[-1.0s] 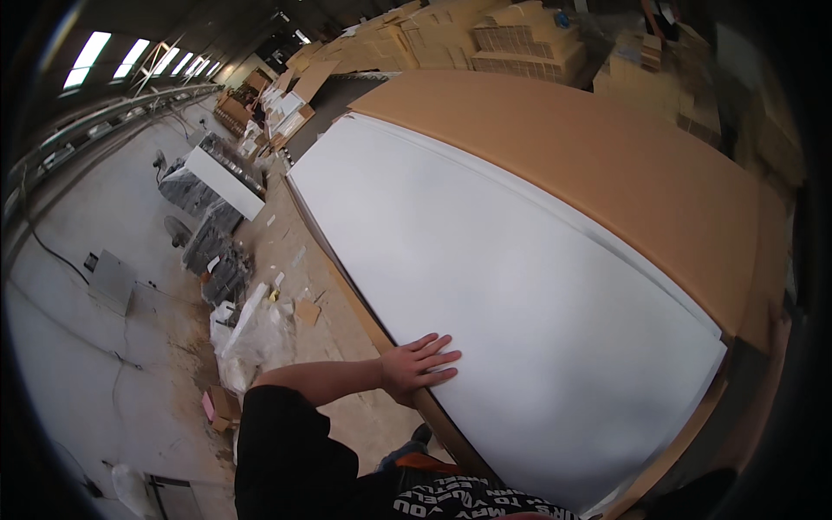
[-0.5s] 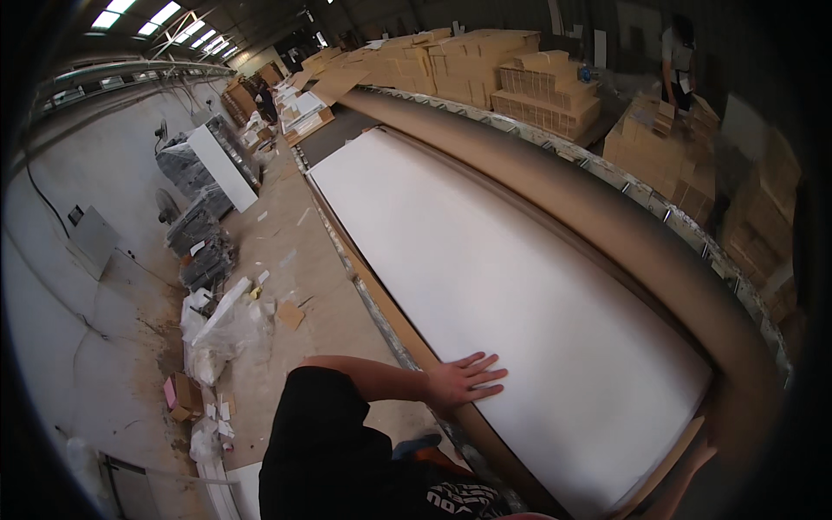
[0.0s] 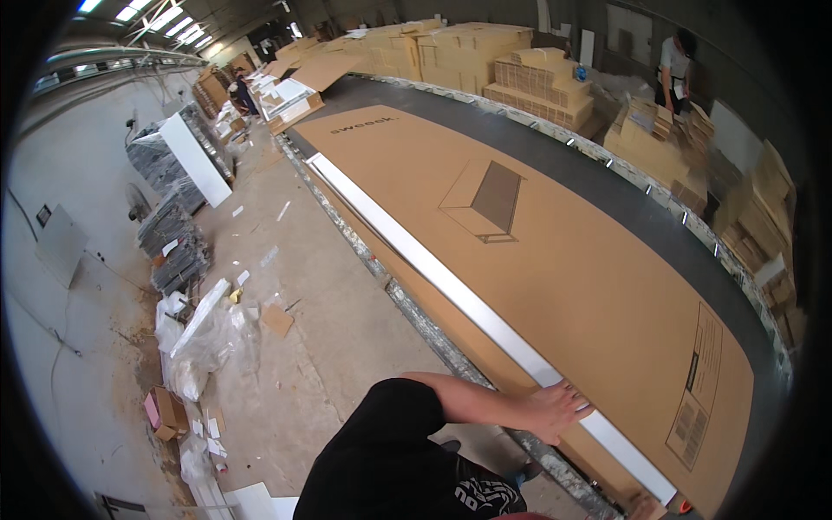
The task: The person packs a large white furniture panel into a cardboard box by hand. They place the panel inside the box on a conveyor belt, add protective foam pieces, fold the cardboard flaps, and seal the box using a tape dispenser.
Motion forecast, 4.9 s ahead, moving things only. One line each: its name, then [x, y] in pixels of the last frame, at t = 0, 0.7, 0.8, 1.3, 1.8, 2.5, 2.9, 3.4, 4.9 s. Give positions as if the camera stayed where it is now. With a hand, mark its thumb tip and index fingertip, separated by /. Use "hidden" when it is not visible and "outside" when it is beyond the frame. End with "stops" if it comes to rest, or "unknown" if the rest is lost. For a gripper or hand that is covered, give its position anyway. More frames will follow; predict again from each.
large brown cardboard box: [546, 279] [554, 287] [549, 293] [573, 314] [655, 384] [652, 383] [653, 389] [661, 407] [655, 393]
left hand: [553, 441]/[589, 402] [603, 459]/[653, 422] [606, 431]/[655, 361] [564, 437]/[621, 402] unknown
right hand: [617, 511]/[645, 500] [629, 488]/[648, 474] [626, 486]/[645, 472] [620, 496]/[633, 487] [632, 490]/[655, 483] [629, 493]/[657, 484] [626, 493]/[649, 483] [633, 496]/[657, 499] [614, 503]/[662, 483]

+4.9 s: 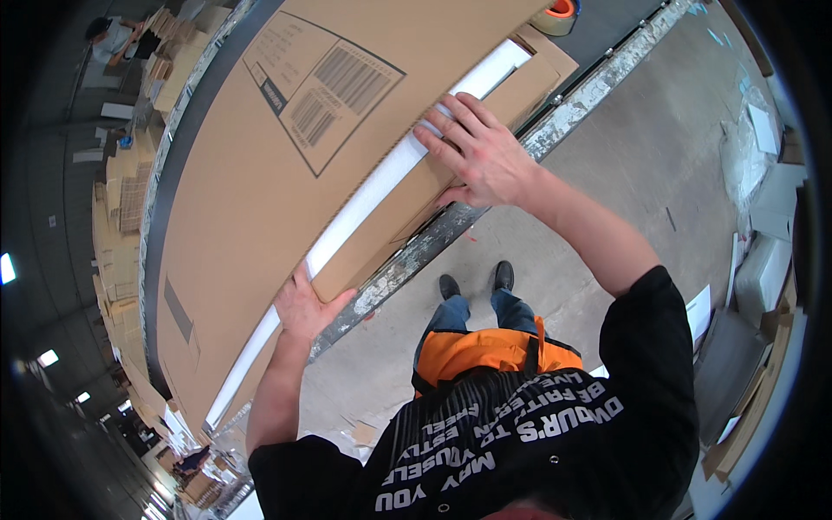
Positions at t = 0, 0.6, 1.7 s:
large brown cardboard box: [266, 201] [291, 188] [354, 145]
left hand: [349, 297]/[295, 245] [376, 368]/[374, 333] [390, 194]/[356, 92]
right hand: [449, 202]/[421, 131] [440, 154]/[418, 117] [482, 177]/[470, 165]

